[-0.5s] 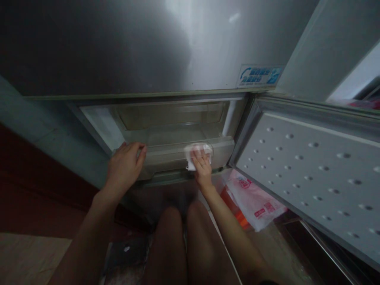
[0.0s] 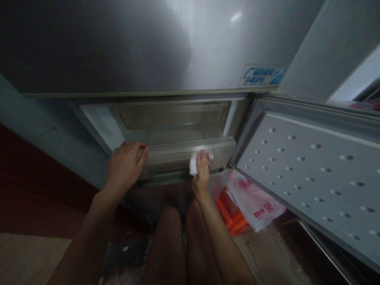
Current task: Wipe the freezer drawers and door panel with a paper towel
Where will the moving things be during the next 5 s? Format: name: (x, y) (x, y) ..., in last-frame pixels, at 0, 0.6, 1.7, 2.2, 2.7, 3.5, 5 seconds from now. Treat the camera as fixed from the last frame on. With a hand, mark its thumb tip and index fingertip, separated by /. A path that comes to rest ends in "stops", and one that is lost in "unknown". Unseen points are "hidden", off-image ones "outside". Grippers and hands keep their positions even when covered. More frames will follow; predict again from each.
white paper towel: (201, 160) (198, 166) (170, 172) (172, 174) (196, 168) (159, 170) (155, 166)
right hand: (200, 171)/(199, 156) (199, 173)/(197, 160) (166, 180)/(165, 166) (174, 180)/(164, 174) (195, 173)/(195, 162) (156, 176)/(149, 169) (148, 178)/(149, 160)

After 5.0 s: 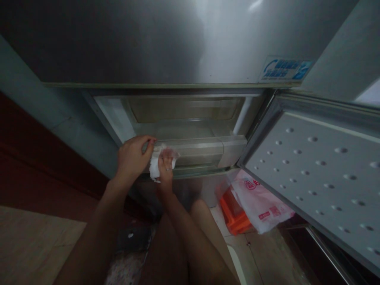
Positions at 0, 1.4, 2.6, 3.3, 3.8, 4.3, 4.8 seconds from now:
white paper towel: (162, 161) (164, 163) (176, 167) (194, 164) (202, 181) (201, 160) (208, 161)
right hand: (155, 172)/(157, 154) (160, 170)/(156, 160) (174, 174)/(175, 166) (196, 165)/(197, 154) (200, 187)/(195, 178) (201, 167)/(191, 162) (207, 170)/(198, 158)

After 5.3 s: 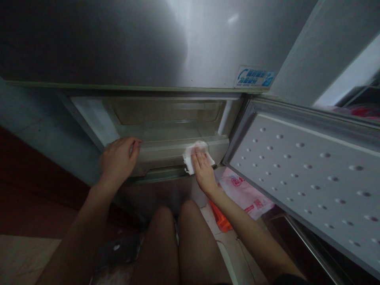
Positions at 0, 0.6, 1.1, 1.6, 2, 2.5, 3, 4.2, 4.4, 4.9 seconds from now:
white paper towel: (197, 156) (197, 171) (194, 166) (190, 175) (183, 166) (183, 164) (162, 165) (197, 158) (184, 161) (151, 163)
right hand: (196, 165)/(188, 153) (199, 177)/(193, 164) (198, 174)/(193, 163) (189, 182)/(191, 169) (186, 168)/(189, 156) (184, 164)/(186, 153) (163, 168)/(166, 157) (197, 161)/(197, 149) (184, 163)/(185, 150) (149, 166)/(154, 152)

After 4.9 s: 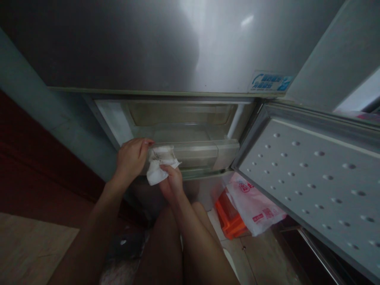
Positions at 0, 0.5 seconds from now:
white paper towel: (161, 164) (193, 162)
right hand: (160, 166)/(164, 153) (193, 164)/(194, 150)

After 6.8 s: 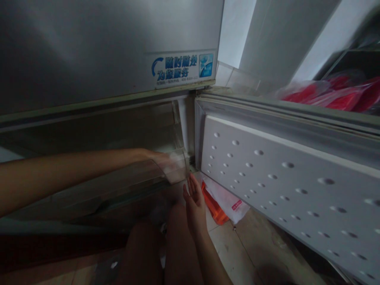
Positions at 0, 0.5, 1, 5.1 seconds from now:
white paper towel: (175, 168) (166, 155) (156, 140) (104, 155)
clear plastic freezer drawer: (128, 182) (128, 181) (127, 180) (131, 144)
right hand: (185, 193)/(192, 175) (185, 192)/(192, 175) (187, 191)/(193, 175) (154, 146)/(153, 139)

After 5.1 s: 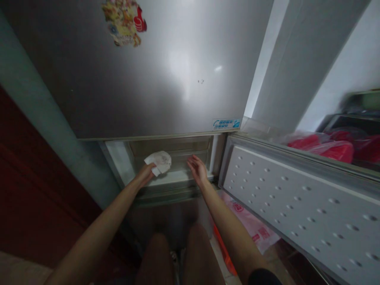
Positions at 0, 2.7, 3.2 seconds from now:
white paper towel: (159, 162) (284, 164) hidden
left hand: (158, 165)/(159, 157) (286, 184)/(307, 163) unknown

